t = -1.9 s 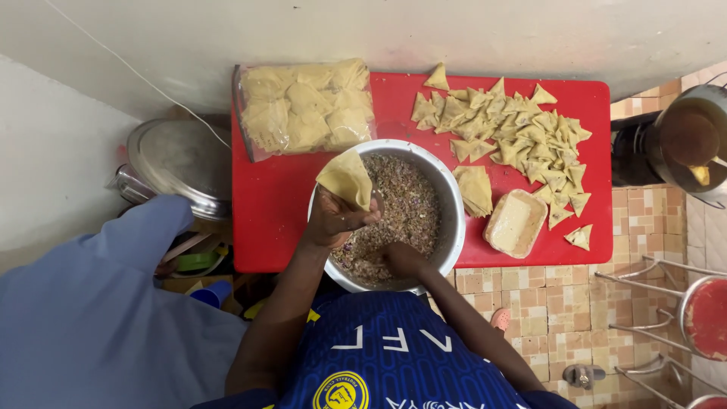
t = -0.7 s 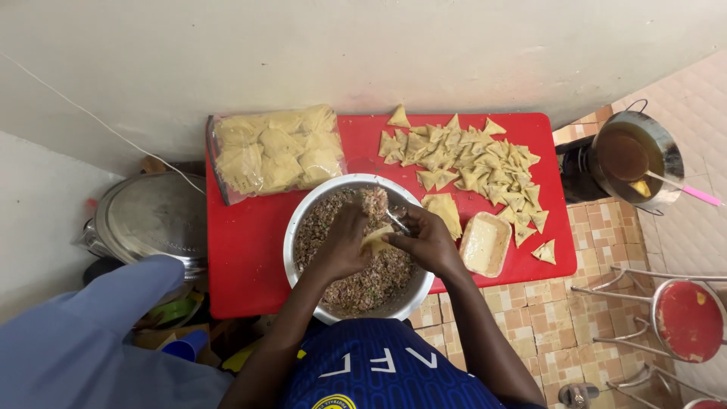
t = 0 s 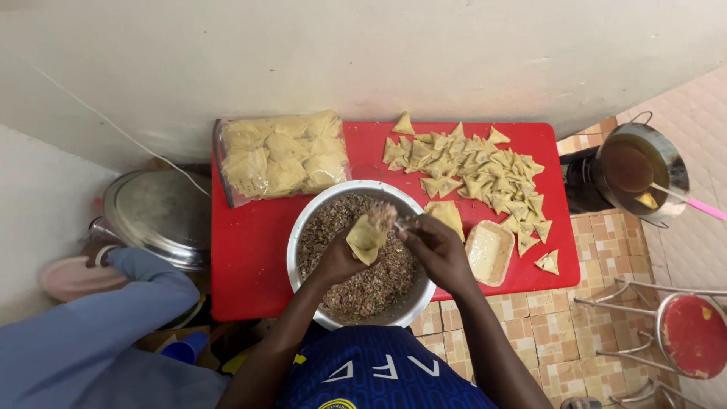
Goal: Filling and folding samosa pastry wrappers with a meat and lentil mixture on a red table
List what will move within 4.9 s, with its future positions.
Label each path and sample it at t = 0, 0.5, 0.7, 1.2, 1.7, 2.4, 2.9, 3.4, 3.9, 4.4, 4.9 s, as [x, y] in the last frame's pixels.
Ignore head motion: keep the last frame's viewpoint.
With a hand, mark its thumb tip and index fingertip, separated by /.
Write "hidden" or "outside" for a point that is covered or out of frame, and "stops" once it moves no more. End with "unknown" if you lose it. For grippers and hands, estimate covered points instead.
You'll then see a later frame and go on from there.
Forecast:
samosa pastry wrapper: [366, 239] [360, 242] [358, 243] [361, 229] [369, 237] [392, 256] [417, 246] [432, 230] [449, 247] [433, 226] [496, 215]
left hand: [380, 263]/[374, 227] [368, 258]/[367, 227] [369, 263]/[362, 219] [382, 260]/[372, 237] [381, 262]/[382, 242] [384, 229]/[401, 220] [416, 245]/[415, 237] [438, 239]/[435, 227] [444, 261]/[445, 235] [429, 222]/[424, 203] [503, 229]/[485, 226]
right hand: [398, 237]/[397, 227] [387, 280]/[393, 286] [375, 256]/[374, 261] [391, 250]/[390, 252] [392, 267]/[376, 222] [391, 257]/[400, 241] [469, 279]/[478, 266] [460, 267]/[469, 265] [485, 267]/[497, 243] [427, 251]/[456, 242] [519, 256]/[536, 243]

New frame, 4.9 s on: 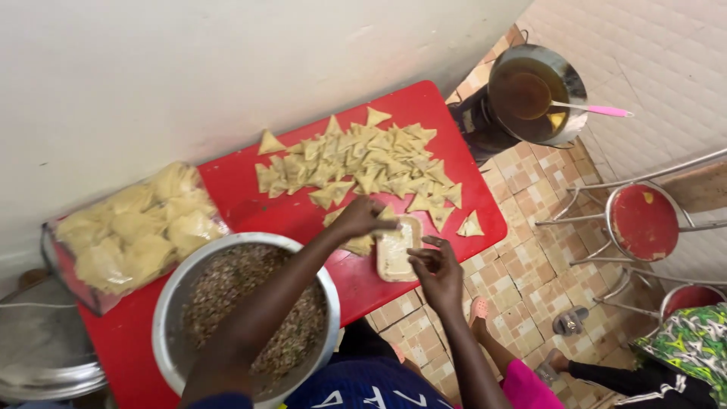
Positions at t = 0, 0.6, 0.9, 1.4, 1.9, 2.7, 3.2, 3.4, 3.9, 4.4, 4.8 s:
samosa pastry wrapper: hidden hidden hidden [342, 231] [347, 182] [259, 277] [220, 302] [213, 303] [210, 314] [212, 336] [219, 344]
left hand: [395, 228]/[380, 228] [437, 171]/[436, 159] [353, 187]/[355, 171] [283, 288]/[288, 275] [321, 275]/[333, 259] [257, 293]/[243, 275] [213, 310]/[189, 302] [198, 320]/[176, 317] [188, 332]/[159, 328] [224, 351]/[188, 296] [233, 373]/[213, 320]
right hand: [410, 260]/[424, 238] [385, 248]/[386, 237] [367, 246]/[357, 232] [366, 244]/[341, 233] [342, 197]/[332, 182] [255, 292]/[254, 261] [215, 303]/[207, 292] [205, 329]/[201, 297] [207, 322]/[208, 298] [198, 335]/[175, 324] [170, 352]/[164, 330]

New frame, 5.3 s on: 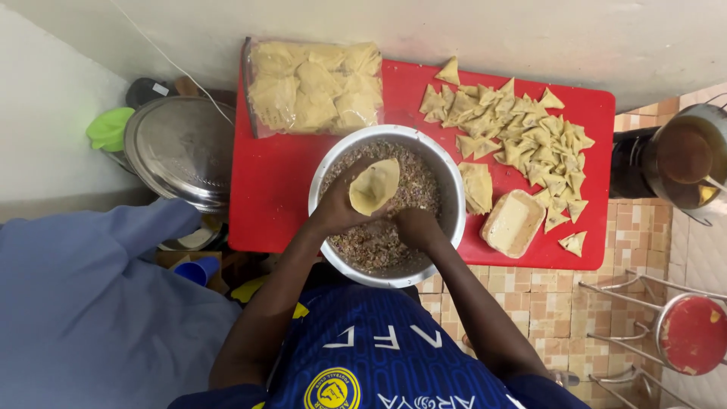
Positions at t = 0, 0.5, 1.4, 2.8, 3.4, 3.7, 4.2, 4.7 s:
samosa pastry wrapper: [374, 186] [360, 176] [408, 208] [425, 208] [457, 203] [480, 190] [505, 208] [534, 197]
metal spoon: hidden [400, 236] [434, 177] hidden hidden hidden hidden hidden
left hand: [376, 210]/[373, 170] [372, 195]/[364, 153] [409, 236]/[414, 181] [441, 223]/[438, 217] [462, 206]/[463, 192] [482, 197]/[477, 182] [509, 219]/[513, 199] [525, 192]/[524, 182]
right hand: [402, 227]/[403, 229] [411, 242]/[407, 245] [419, 186]/[426, 174] [436, 223]/[441, 206] [499, 245]/[507, 235] [487, 236]/[498, 227] [551, 229]/[564, 234] [543, 215]/[547, 221]

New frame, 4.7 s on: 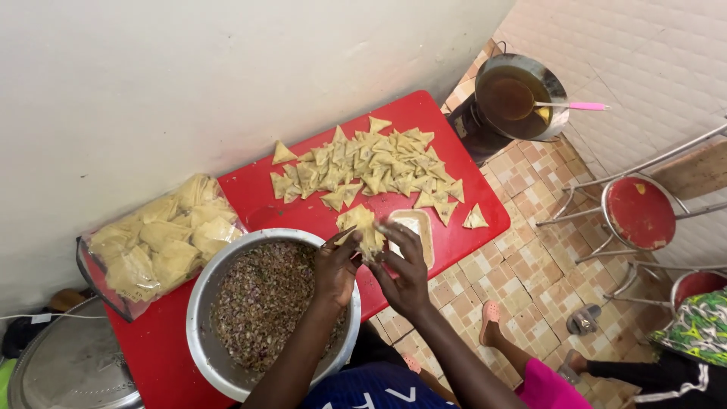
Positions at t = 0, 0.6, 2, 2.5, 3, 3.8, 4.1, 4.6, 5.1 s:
samosa pastry wrapper: [366, 239] [416, 190] hidden hidden hidden hidden hidden hidden hidden
samosa pastry wrapper: hidden hidden [353, 230] [313, 248] [298, 261] [245, 279] [243, 299] [254, 296] [209, 308]
left hand: [361, 235]/[358, 226] [428, 203]/[407, 203] [305, 278]/[310, 273] [307, 258]/[307, 235] [293, 268]/[281, 257] [261, 283]/[233, 261] [254, 300]/[243, 268] [273, 318]/[263, 290] [227, 330]/[204, 297]
right hand: [366, 259]/[375, 260] [433, 235]/[449, 211] [366, 221]/[361, 209] [331, 224]/[338, 207] [296, 258]/[300, 238] [243, 278]/[235, 265] [237, 289]/[234, 270] [222, 280]/[216, 269] [318, 303]/[317, 297]

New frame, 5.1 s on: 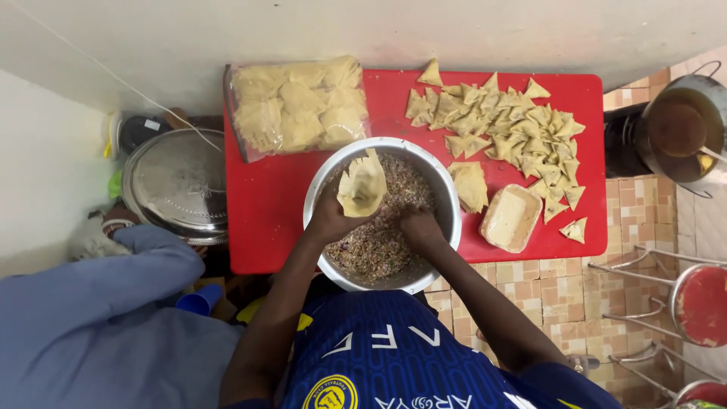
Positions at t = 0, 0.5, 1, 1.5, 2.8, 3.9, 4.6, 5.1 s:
samosa pastry wrapper: [362, 186] [354, 187] [365, 190] [376, 202] [407, 213] [455, 208] [469, 213] [454, 214]
left hand: [370, 213]/[361, 175] [370, 212]/[359, 174] [377, 218]/[369, 180] [385, 227]/[382, 187] [406, 228]/[407, 221] [455, 207]/[451, 196] [468, 226]/[470, 201] [449, 222]/[449, 197]
right hand: [406, 230]/[407, 224] [398, 248]/[397, 244] [436, 216]/[433, 208] [422, 229]/[423, 231] [413, 220]/[423, 206] [485, 243]/[495, 232] [523, 225]/[537, 224] [448, 237]/[463, 214]

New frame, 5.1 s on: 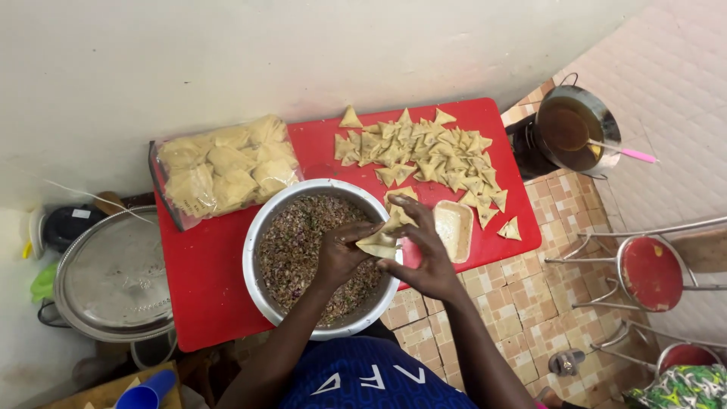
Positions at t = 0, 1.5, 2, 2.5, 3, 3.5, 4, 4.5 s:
samosa pastry wrapper: hidden hidden [404, 204] [402, 206] [428, 157] [379, 216] [352, 224] [318, 246]
left hand: [382, 248]/[377, 225] [474, 136]/[465, 121] [362, 194]/[360, 187] [373, 235]/[376, 235] [375, 243]/[380, 238] [365, 223]/[369, 211] [342, 239]/[333, 224] [340, 293]/[335, 267]
right hand: [375, 262]/[384, 238] [460, 236]/[461, 230] [417, 216]/[412, 204] [406, 233]/[398, 211] [422, 170]/[427, 151] [399, 211]/[400, 195] [356, 220]/[361, 208] [324, 223]/[331, 225]

